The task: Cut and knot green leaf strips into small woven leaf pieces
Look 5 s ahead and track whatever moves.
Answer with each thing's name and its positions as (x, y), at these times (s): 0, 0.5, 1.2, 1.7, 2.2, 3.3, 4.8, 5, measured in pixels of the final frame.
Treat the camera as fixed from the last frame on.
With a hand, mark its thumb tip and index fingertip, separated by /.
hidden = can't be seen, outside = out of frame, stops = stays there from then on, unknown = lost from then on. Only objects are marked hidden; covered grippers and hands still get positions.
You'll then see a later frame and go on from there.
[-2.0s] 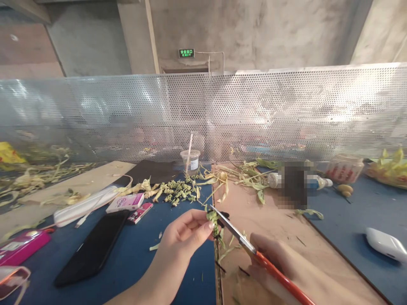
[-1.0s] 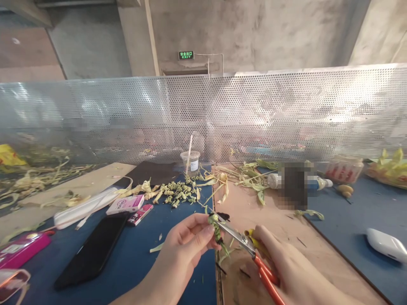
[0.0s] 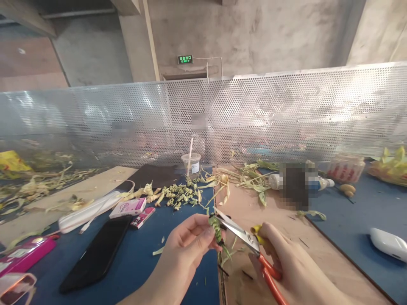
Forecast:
scissors with red and yellow handles: (259, 253) (263, 250) (262, 244) (261, 245) (266, 240) (266, 242) stops
small woven green leaf piece: (217, 231) (222, 240) (221, 236) (220, 239) (226, 243) (237, 259) stops
left hand: (213, 229)/(217, 232) (221, 237)/(225, 239) (220, 234)/(219, 237) (216, 230)/(221, 221) (226, 238)/(228, 229) (238, 249)/(240, 249) (235, 248)/(236, 250) (235, 250)/(235, 251)
right hand: (260, 257)/(264, 254) (268, 256)/(261, 239) (256, 244)/(260, 239) (266, 249)/(261, 233) (256, 244)/(258, 237) (245, 259)/(251, 247) (244, 267)/(250, 249) (245, 268)/(250, 250)

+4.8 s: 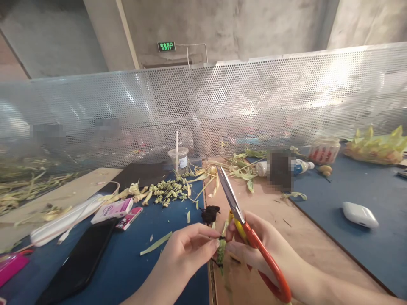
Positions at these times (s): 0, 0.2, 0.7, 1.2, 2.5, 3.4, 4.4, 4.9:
scissors with red and yellow handles: (247, 230) (246, 231) (249, 229) (252, 228) (246, 266) (249, 258) (252, 260) (258, 263)
small woven green leaf piece: (221, 251) (221, 253) (219, 252) (217, 240) (224, 247) (221, 255) (223, 255) (224, 257)
left hand: (219, 240)/(222, 241) (219, 241)/(221, 242) (219, 238)/(220, 240) (220, 236)/(222, 230) (224, 251)/(221, 244) (223, 244)/(220, 241) (222, 244)/(226, 242) (220, 245)/(231, 238)
right hand: (228, 257)/(234, 238) (228, 258)/(234, 239) (230, 247)/(233, 239) (235, 239)/(242, 233) (249, 275)/(236, 247) (236, 268)/(237, 246) (233, 261)/(238, 243) (233, 261)/(243, 246)

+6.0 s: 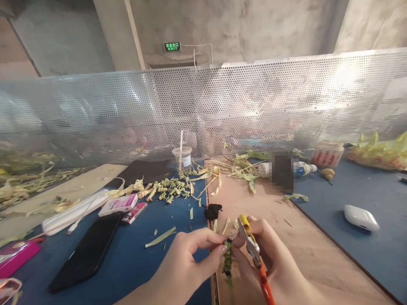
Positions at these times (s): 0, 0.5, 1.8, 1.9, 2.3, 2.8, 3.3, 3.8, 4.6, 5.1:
scissors with red and yellow handles: (259, 263) (257, 263) (257, 259) (257, 259) (256, 260) (256, 261) (257, 261) (259, 261) (261, 257) (257, 239)
small woven green leaf piece: (228, 258) (226, 258) (229, 264) (231, 265) (231, 266) (233, 267) (233, 267) (232, 266) (229, 261) (226, 252)
left hand: (223, 250)/(230, 247) (222, 252)/(230, 250) (220, 254)/(223, 252) (220, 257)/(224, 252) (223, 257)/(225, 253) (222, 259)/(224, 259) (221, 261)/(225, 262) (223, 259)/(223, 258) (229, 250)/(224, 247) (228, 238)/(222, 236)
right hand: (235, 260)/(247, 245) (234, 260)/(243, 244) (234, 264)/(238, 245) (234, 265)/(239, 246) (240, 269)/(239, 248) (236, 272)/(241, 249) (238, 273)/(240, 251) (239, 275)/(241, 249) (236, 265)/(243, 246) (237, 241)/(238, 235)

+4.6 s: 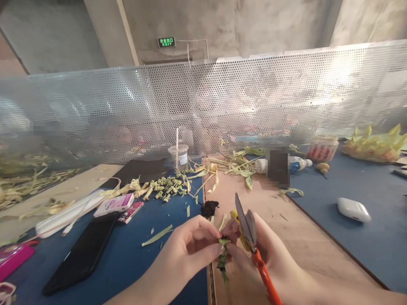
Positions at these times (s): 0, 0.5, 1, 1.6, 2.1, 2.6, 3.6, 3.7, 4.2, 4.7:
scissors with red and yellow handles: (254, 252) (251, 234) (247, 233) (248, 232) (248, 233) (251, 230) (247, 209) (246, 203) (258, 200) (261, 204)
small woven green leaf piece: (223, 257) (220, 248) (217, 231) (217, 235) (214, 236) (219, 233) (197, 215) (193, 209) (160, 194) hidden
left hand: (223, 246)/(218, 244) (222, 235)/(217, 233) (216, 225)/(212, 222) (225, 252)/(216, 211) (227, 251)/(218, 212) (222, 245)/(212, 201) (205, 220)/(203, 207) (199, 211)/(199, 206) (161, 196)/(164, 194) (175, 202)/(185, 197)
right hand: (230, 261)/(237, 242) (230, 237)/(233, 231) (227, 242)/(231, 237) (225, 244)/(231, 241) (223, 248)/(230, 242) (227, 244)/(232, 240) (237, 212)/(247, 209) (238, 205)/(249, 204) (254, 196)/(260, 199) (223, 203)/(219, 192)

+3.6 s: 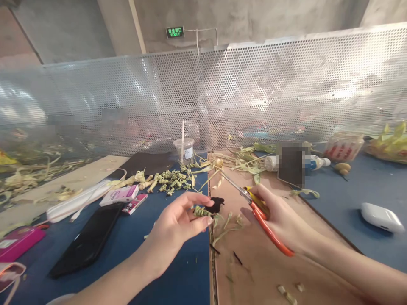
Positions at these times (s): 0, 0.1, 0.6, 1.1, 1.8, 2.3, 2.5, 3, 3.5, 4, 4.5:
scissors with red and yellow handles: (258, 209) (256, 203) (268, 200) (273, 204) stops
small woven green leaf piece: (201, 213) (196, 206) (164, 187) hidden hidden hidden hidden hidden hidden hidden hidden
pale green leaf strip: (147, 236) (147, 236) (147, 236) (147, 236) (147, 236) (147, 236) (147, 236) (147, 236) (137, 233) (124, 218) (134, 223)
small black clump: (216, 205) (216, 205) (216, 205) (216, 205) (236, 196) (240, 197) stops
left hand: (209, 218)/(207, 204) (204, 208)/(203, 202) (165, 189)/(168, 187) (179, 196)/(189, 192) (182, 183)/(193, 179) (171, 205)/(188, 196) (178, 199)/(192, 190) (156, 234)/(166, 226) (139, 235)/(143, 240) (132, 219)/(137, 211) (144, 225)/(150, 220)
right hand: (245, 211)/(256, 209) (245, 203)/(258, 204) (262, 195)/(269, 199) (230, 201)/(226, 189) (245, 200)/(236, 197) (209, 215)/(205, 217) (204, 218)/(197, 215) (194, 226)/(179, 218) (170, 236)/(162, 216) (145, 257)/(139, 235) (203, 250)/(195, 233)

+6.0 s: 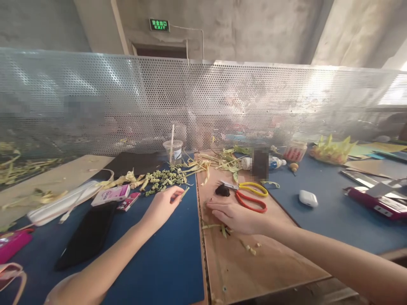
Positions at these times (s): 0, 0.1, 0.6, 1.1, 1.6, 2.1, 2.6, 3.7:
scissors with red and yellow handles: (245, 193) (245, 193) (245, 193) (245, 193) (245, 193) (245, 193) (245, 193) (300, 221)
pale green leaf strip: (183, 193) (184, 194) (185, 196) (186, 197) (185, 196) (188, 199) stops
right hand: (216, 213)/(205, 209) (215, 220)/(201, 214) (240, 243)/(223, 230) (350, 301)/(321, 279) (217, 233)/(215, 207) (332, 295)/(306, 263) (276, 209)/(270, 205) (319, 232)/(337, 239)

